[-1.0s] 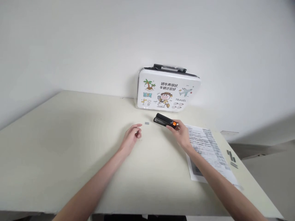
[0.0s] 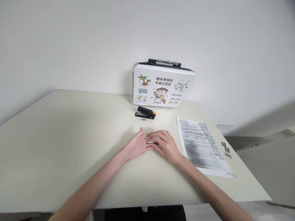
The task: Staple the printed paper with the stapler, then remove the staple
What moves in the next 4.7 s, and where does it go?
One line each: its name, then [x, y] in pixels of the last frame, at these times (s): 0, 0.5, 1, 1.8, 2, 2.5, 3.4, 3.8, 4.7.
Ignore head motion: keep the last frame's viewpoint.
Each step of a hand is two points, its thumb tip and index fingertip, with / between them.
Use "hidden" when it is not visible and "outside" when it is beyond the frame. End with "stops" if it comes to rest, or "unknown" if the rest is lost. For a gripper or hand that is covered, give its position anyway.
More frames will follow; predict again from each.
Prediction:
long strip of staples: [150, 142] [230, 150] [235, 157] [237, 162] stops
left hand: [144, 127]/[156, 135] [146, 126]/[154, 134] [149, 128]/[154, 132] [150, 129]/[152, 131] [153, 135]/[146, 141] [157, 147]/[145, 147] [144, 172]/[133, 176] [146, 173]/[135, 178] [142, 168]/[134, 175]
right hand: [151, 144]/[149, 142] [224, 147]/[225, 149] [234, 159]/[235, 158] [218, 169]/[217, 154] [213, 166]/[213, 152] [211, 166]/[211, 152] [211, 164]/[210, 151] [212, 165]/[210, 152] [211, 168]/[210, 154]

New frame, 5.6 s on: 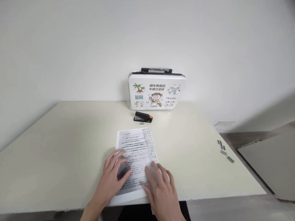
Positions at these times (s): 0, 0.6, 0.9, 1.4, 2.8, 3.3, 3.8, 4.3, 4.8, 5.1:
black stapler with orange button: [143, 117] [143, 117] [143, 117] [143, 117] [158, 124] [182, 159] [183, 155] [184, 154] stops
left hand: [129, 169]/[127, 165] [124, 168]/[123, 156] [123, 166]/[123, 156] [123, 165]/[124, 157] [119, 167]/[122, 161] [122, 165]/[123, 158] [123, 163]/[124, 157] [155, 158]/[157, 154] [170, 154]/[170, 153] [169, 155]/[168, 154]
right hand: [143, 186]/[145, 167] [176, 166]/[172, 158] [174, 167]/[170, 159] [174, 166]/[171, 160] [163, 127]/[164, 124] [189, 162]/[187, 153] [195, 153]/[187, 150] [194, 151]/[189, 148] [193, 150]/[188, 146] [194, 149]/[188, 146]

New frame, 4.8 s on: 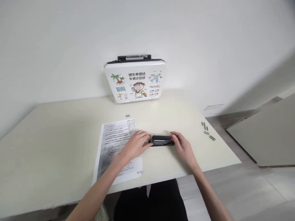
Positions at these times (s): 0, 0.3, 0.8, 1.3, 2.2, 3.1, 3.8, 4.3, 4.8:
black stapler with orange button: [162, 141] [163, 141] [162, 141] [161, 141] [162, 142] [162, 145] [164, 147] [163, 149] [158, 152]
printed paper: [118, 152] [118, 152] [118, 152] [118, 152] [118, 152] [118, 152] [118, 152] [118, 152] [115, 159]
short strip of staples: [128, 116] [128, 116] [128, 116] [132, 124] [144, 144] [148, 155] hidden hidden hidden
left hand: [153, 144]/[152, 142] [152, 144]/[151, 144] [138, 141]/[138, 137] [129, 115]/[128, 116] [145, 144]/[147, 144] [147, 158]/[148, 156] [160, 158]/[156, 147] [157, 158]/[152, 149] [133, 194]/[132, 163]
right hand: [174, 136]/[171, 134] [174, 136]/[171, 133] [174, 136]/[170, 135] [174, 137]/[170, 135] [174, 137]/[170, 136] [174, 137]/[168, 136] [175, 137]/[168, 137] [174, 138]/[169, 138] [171, 140]/[168, 143]

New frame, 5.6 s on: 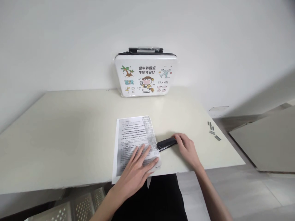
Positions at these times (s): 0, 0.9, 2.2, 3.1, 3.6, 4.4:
black stapler with orange button: [167, 144] [161, 147] stops
left hand: [150, 171]/[159, 158] [160, 156]/[157, 136] stops
right hand: [177, 136]/[172, 139] [155, 137]/[151, 133] stops

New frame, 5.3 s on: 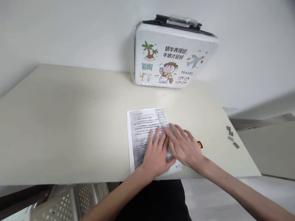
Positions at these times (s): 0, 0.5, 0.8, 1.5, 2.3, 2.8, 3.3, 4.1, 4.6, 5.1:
black stapler with orange button: [189, 145] [184, 150] [185, 149] [193, 146] [219, 139] [222, 138] [189, 124] [161, 116] stops
printed paper: [152, 141] [149, 142] [141, 143] [141, 143] [187, 125] [206, 126] stops
left hand: [178, 157]/[171, 135] [174, 159]/[170, 134] [166, 157]/[164, 135] [146, 154]/[148, 134] [191, 150]/[185, 126] [201, 141]/[196, 127] [152, 107]/[151, 109] [144, 106]/[144, 109] [142, 105]/[142, 108] [132, 100]/[134, 102]
right hand: [171, 141]/[164, 128] [181, 140]/[174, 131] [190, 153]/[186, 142] [199, 151]/[197, 143] [222, 145]/[226, 140] [223, 144]/[229, 138] [193, 128]/[193, 124] [165, 119]/[165, 114] [176, 113]/[169, 111] [175, 113]/[168, 112]

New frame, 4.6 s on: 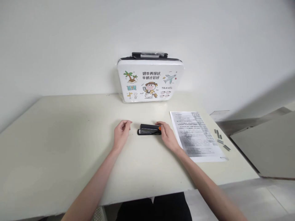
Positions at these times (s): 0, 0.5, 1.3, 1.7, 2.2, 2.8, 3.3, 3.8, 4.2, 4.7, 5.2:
black stapler with orange button: [149, 130] [149, 129] [148, 131] [150, 131] [150, 130] [152, 128] [152, 129] [145, 122] [135, 113] stops
short strip of staples: hidden hidden hidden hidden hidden hidden hidden hidden hidden [127, 131] [134, 132]
left hand: [130, 122]/[131, 124] [120, 119]/[123, 120] [127, 121]/[134, 123] [129, 124]/[136, 124] [133, 123]/[136, 124] [139, 128]/[141, 124] [137, 125]/[138, 124] [126, 122]/[128, 125] [124, 123]/[124, 124] [126, 125]/[124, 125] [132, 126]/[131, 125]
right hand: [162, 125]/[156, 123] [161, 125]/[156, 125] [159, 134]/[152, 133] [157, 134]/[152, 136] [161, 133]/[154, 134] [163, 133]/[156, 132] [161, 133]/[157, 130] [148, 125]/[150, 121] [138, 115]/[139, 111] [131, 135]/[134, 133] [136, 134]/[139, 132]

